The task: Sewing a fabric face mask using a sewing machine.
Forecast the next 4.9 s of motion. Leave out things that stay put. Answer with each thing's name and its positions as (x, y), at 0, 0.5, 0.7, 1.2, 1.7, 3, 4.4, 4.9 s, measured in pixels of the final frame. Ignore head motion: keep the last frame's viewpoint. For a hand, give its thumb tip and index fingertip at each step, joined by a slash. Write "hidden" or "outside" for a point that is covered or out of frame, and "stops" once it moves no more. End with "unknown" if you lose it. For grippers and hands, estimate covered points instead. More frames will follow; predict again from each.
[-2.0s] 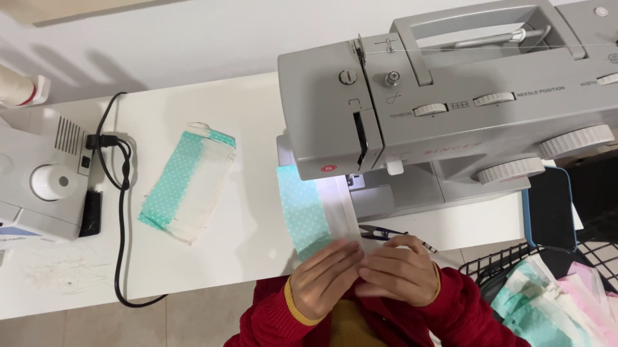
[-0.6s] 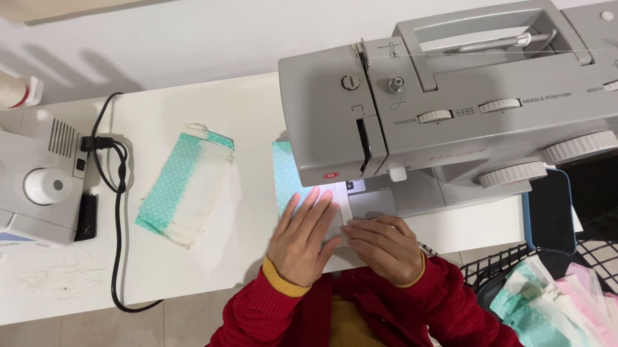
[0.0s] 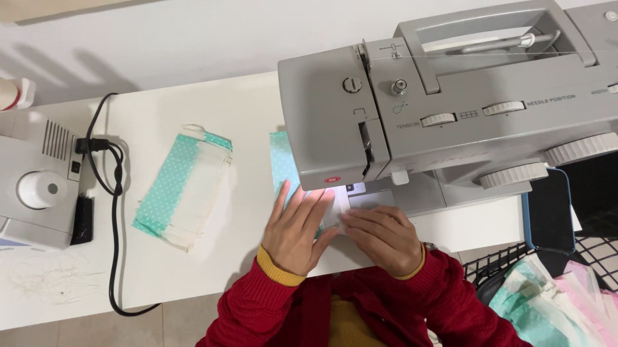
teal polka-dot and white fabric mask: (301, 189) (291, 177) (292, 179) (291, 179) (289, 175) (282, 161) (281, 155) (280, 153)
left hand: (334, 227)/(326, 192) (331, 232)/(327, 199) (328, 237)/(327, 211) (332, 240)/(333, 214) (331, 235)/(331, 206) (328, 213)/(322, 194) (334, 206)/(323, 193) (331, 206)/(316, 192)
right hand: (354, 233)/(352, 228) (352, 228)/(348, 218) (350, 228)/(347, 217) (349, 226)/(345, 213) (351, 219)/(345, 203) (352, 197)/(355, 191) (400, 185)/(392, 179) (408, 196)/(399, 194)

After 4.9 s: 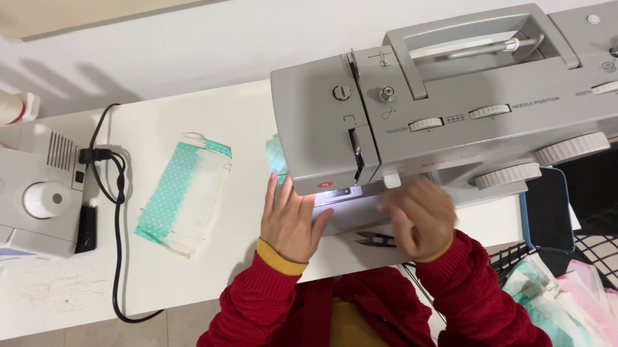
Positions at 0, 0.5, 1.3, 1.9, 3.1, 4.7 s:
teal polka-dot and white fabric mask: (277, 159) (281, 171) (312, 215) (268, 252) (334, 277) (356, 278)
dark thread snips: (380, 240) (380, 240) (379, 240) (301, 220) (389, 255) (370, 309)
left hand: (329, 210)/(313, 196) (325, 229)/(310, 203) (303, 180)/(291, 179) (260, 231)/(253, 239) (280, 272)/(280, 267) outside
right hand: (403, 198)/(394, 196) (384, 163)/(379, 150) (376, 248)/(373, 230) (300, 223)/(310, 213) (377, 248)/(386, 243) (377, 298)/(363, 282)

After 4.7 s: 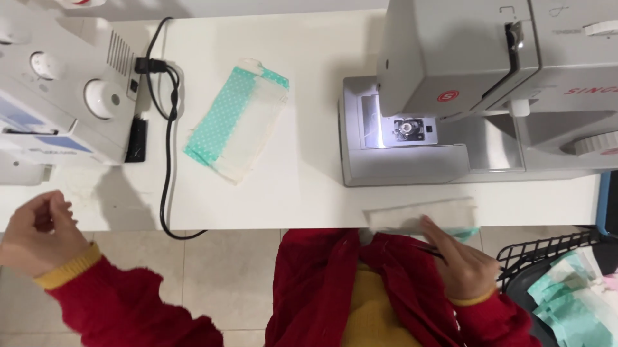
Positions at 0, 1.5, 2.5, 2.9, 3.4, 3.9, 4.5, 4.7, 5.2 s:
teal polka-dot and white fabric mask: (238, 124) (235, 115) (289, 166) (299, 177) (376, 212) (398, 223) (397, 236) (388, 232) (383, 219)
dark thread snips: (432, 250) hidden (455, 206) (473, 199) stops
left hand: (58, 199)/(59, 197) (229, 166)/(231, 155) (286, 119)/(287, 112) (312, 140)/(308, 134) (373, 154)/(373, 138) (329, 110)/(331, 107) (412, 206)/(419, 192) (402, 207)/(402, 199) (402, 201)/(405, 193)

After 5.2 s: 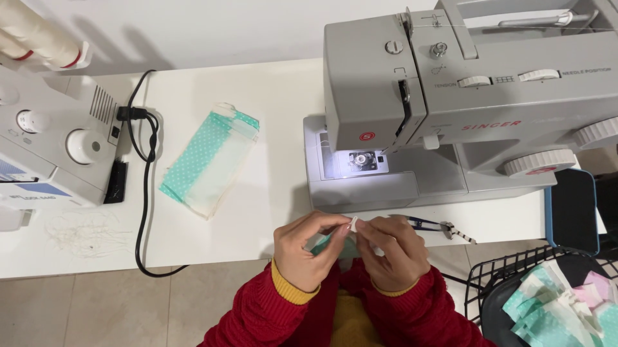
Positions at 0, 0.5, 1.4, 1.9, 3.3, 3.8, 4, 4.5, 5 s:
teal polka-dot and white fabric mask: (345, 243) (346, 243) (351, 189) (352, 177) (354, 173) (352, 174) (352, 177) (343, 189) (345, 204)
left hand: (346, 226)/(347, 219) (352, 227)/(353, 217) (357, 187)/(357, 161) (366, 190)/(368, 155) (365, 185)/(368, 150) (367, 186)/(369, 148) (363, 200)/(364, 159) (367, 269)/(371, 250) (365, 253)/(359, 231)
right hand: (359, 226)/(361, 221) (373, 241)/(379, 223) (373, 160)/(373, 151) (406, 154)/(406, 145) (410, 122)/(411, 106) (408, 127)/(412, 107) (408, 146)/(412, 127) (377, 242)/(386, 236) (383, 261)/(383, 256)

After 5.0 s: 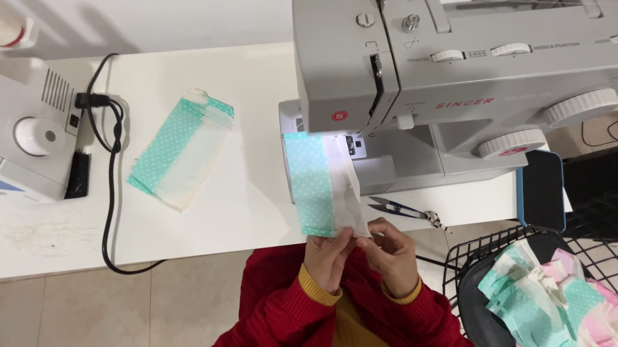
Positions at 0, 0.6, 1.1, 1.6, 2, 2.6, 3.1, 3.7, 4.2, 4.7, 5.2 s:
teal polka-dot and white fabric mask: (324, 185) (320, 192) (319, 191) (317, 189) (325, 182) (333, 186) (333, 184) (331, 184) (327, 170) stops
left hand: (346, 233)/(340, 212) (347, 244)/(343, 227) (341, 246)/(338, 229) (341, 240)/(335, 220) (302, 198)/(292, 188) (342, 172)/(340, 147) (346, 163)/(342, 132) (346, 168)/(341, 135) (365, 230)/(373, 209) (366, 220)/(368, 212) (367, 222)/(370, 216)
right hand: (363, 240)/(363, 236) (357, 248)/(364, 244) (355, 249)/(356, 241) (361, 249)/(353, 232) (362, 240)/(360, 229) (364, 236)/(366, 228) (365, 236)/(366, 225) (367, 237)/(368, 224) (370, 232)/(375, 220) (419, 148)/(413, 136) (420, 130)/(403, 121)

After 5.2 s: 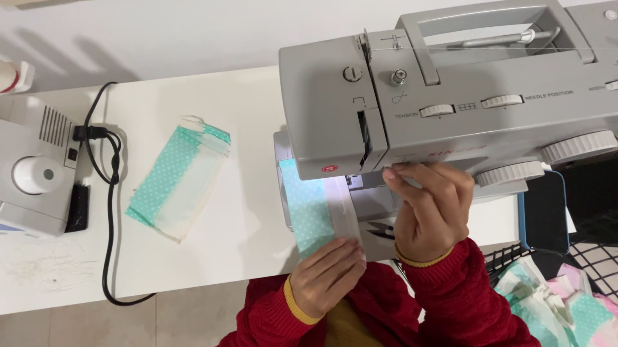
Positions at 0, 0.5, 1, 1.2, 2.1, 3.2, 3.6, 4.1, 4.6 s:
left hand: (359, 266)/(361, 260) (359, 272)/(360, 270) (359, 275)/(361, 270) (359, 275)/(360, 271) (344, 261)/(342, 255) (341, 266)/(348, 260) (343, 269)/(345, 268) (343, 269)/(349, 263) (339, 263)/(343, 254)
right hand: (409, 180)/(391, 173) (408, 180)/(390, 174) (395, 229)/(380, 227) (384, 251)/(373, 249) (353, 266)/(356, 257) (355, 260)/(359, 256) (356, 266)/(358, 252) stops

